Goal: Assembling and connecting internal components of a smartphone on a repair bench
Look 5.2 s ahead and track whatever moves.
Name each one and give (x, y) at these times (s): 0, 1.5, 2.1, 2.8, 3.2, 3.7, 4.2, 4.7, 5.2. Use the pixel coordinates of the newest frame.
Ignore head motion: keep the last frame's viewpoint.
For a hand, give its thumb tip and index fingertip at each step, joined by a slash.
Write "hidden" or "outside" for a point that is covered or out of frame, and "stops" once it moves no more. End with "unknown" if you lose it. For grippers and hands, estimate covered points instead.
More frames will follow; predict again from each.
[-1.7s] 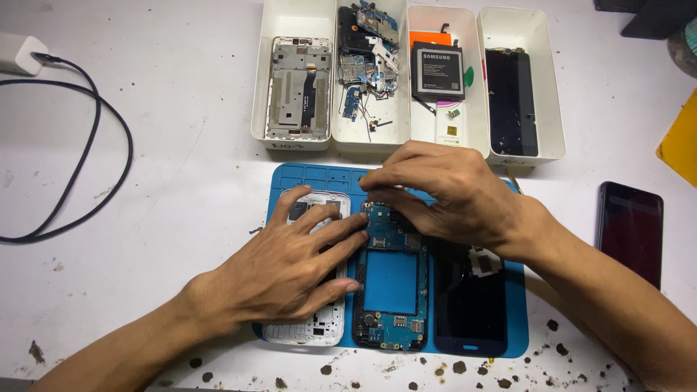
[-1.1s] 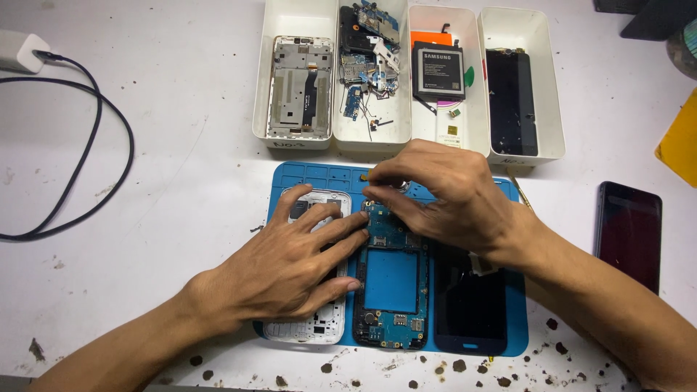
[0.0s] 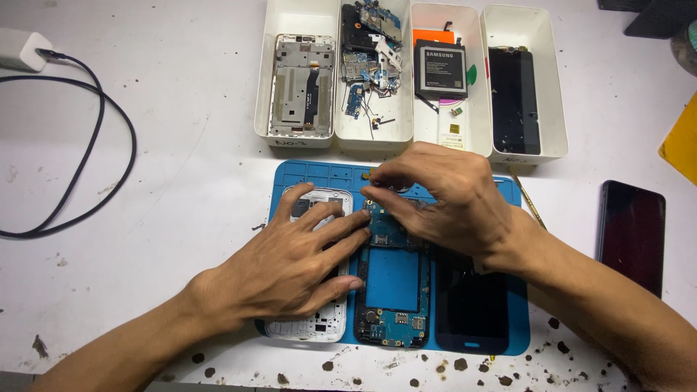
right hand: (365, 194)/(374, 181) (374, 203)/(358, 176) (371, 203)/(351, 171) (379, 193)/(359, 153) (379, 210)/(351, 179) (390, 207)/(352, 174) (382, 200)/(352, 165) (363, 207)/(352, 169) (385, 196)/(357, 173)

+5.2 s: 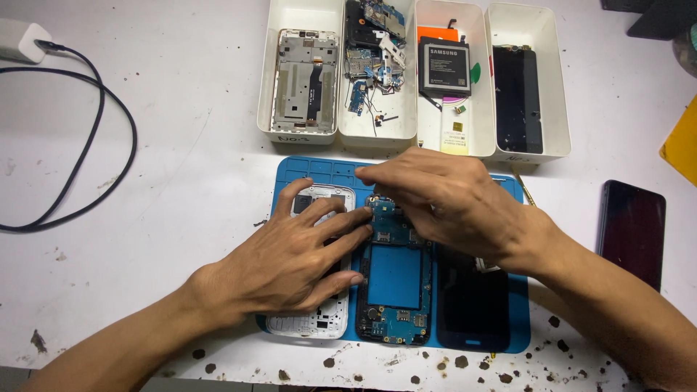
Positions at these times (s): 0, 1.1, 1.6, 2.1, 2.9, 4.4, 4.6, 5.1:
thin metal precision screwdriver: hidden hidden hidden hidden hidden (451, 178) (462, 191) (450, 187)
right hand: (388, 193)/(361, 170) (392, 197)/(356, 161) (384, 195)/(356, 161) (377, 200)/(353, 176) (384, 198)/(359, 173) (467, 185)/(467, 163) (467, 204)/(471, 189) (455, 210)/(426, 179)

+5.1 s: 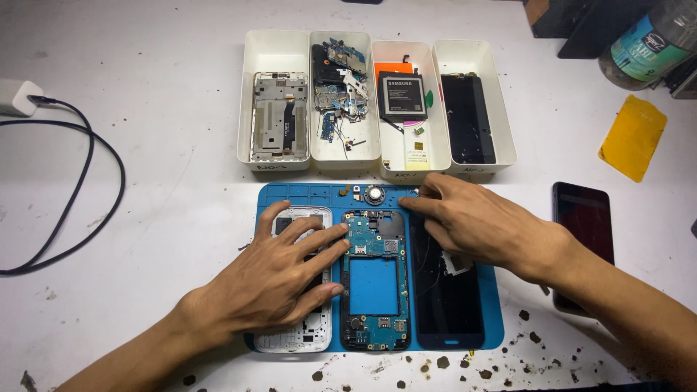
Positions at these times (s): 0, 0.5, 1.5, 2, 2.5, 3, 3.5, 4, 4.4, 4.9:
thin metal precision screwdriver: (416, 200) (406, 198) (392, 194) (393, 194) (392, 193) (395, 191) stops
left hand: (342, 293)/(348, 244) (344, 288)/(349, 244) (379, 240)/(379, 203) (378, 239)/(375, 201) stops
right hand: (425, 220)/(396, 194) (417, 204)/(403, 185) (407, 204)/(392, 191) (412, 202)/(393, 189) (409, 204)/(394, 191) (415, 201)/(399, 188) stops

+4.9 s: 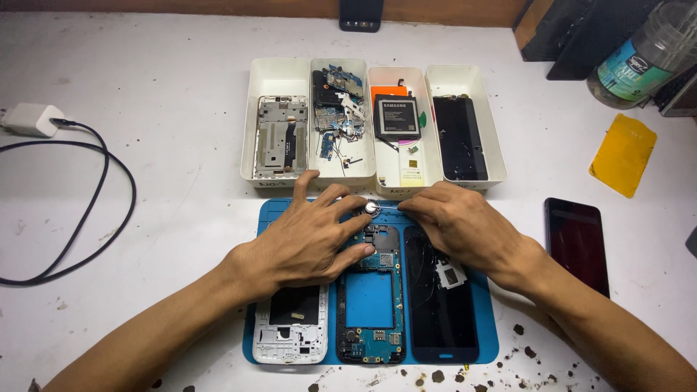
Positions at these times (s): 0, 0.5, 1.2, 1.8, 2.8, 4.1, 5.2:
thin metal precision screwdriver: (392, 207) (394, 208) (388, 207) (389, 211) (470, 224) (308, 200) (376, 217)
left hand: (372, 253)/(367, 217) (372, 253)/(367, 219) (372, 253)/(367, 219) (371, 254)/(367, 217) (340, 231)/(345, 205) (269, 236)/(283, 231) (319, 276)/(334, 247)
right hand: (413, 218)/(397, 205) (415, 218)/(400, 207) (411, 219)/(393, 204) (413, 223)/(395, 209) (482, 223)/(484, 216) (312, 188)/(306, 187) (395, 218)/(393, 207)

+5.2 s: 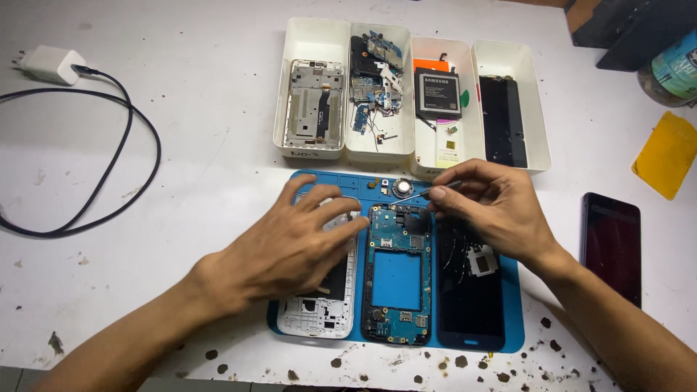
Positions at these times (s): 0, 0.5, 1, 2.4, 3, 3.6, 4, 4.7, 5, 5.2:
thin metal precision screwdriver: (414, 196) (407, 204) (403, 206) (402, 209) (403, 211) (403, 212) (402, 211) (422, 205) (422, 210) (422, 214)
left hand: (352, 252)/(369, 223) (366, 268)/(377, 229) (366, 269)/(377, 230) (367, 272)/(374, 224) (371, 272)/(376, 224) (372, 271)/(375, 223) (370, 271)/(376, 223) (390, 223)/(380, 204) (387, 214)/(385, 209) (380, 214)/(382, 212)
right hand: (435, 199)/(433, 187) (423, 205)/(422, 199) (415, 204)/(422, 201) (413, 209)/(420, 203) (411, 217)/(420, 208) (410, 218)/(418, 209) (410, 216)/(418, 207) (434, 207)/(436, 207) (429, 212)/(433, 212) (428, 218)/(433, 208)

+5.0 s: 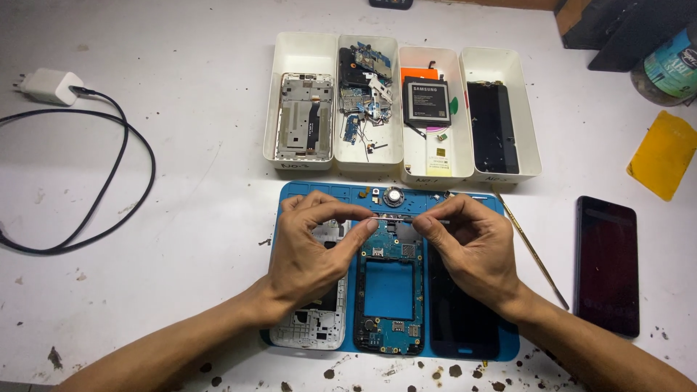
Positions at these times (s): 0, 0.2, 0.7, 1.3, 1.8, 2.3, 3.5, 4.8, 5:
thin metal precision screwdriver: (409, 219) (409, 223) (412, 246) (400, 253) (400, 246) (423, 239) (427, 251) stops
left hand: (374, 224)/(371, 219) (366, 225)/(368, 222) (382, 252)/(380, 251) (389, 256)/(380, 252) (380, 249)/(379, 246) (380, 255)/(380, 247) (382, 255)/(363, 226) stops
right hand: (417, 221)/(421, 221) (416, 227)/(421, 217) (419, 249)/(416, 242) (415, 261)/(410, 247) (417, 254)/(412, 244) (430, 246)/(428, 235) (435, 258)/(437, 250) (434, 257)/(435, 249) (429, 258)/(432, 250)

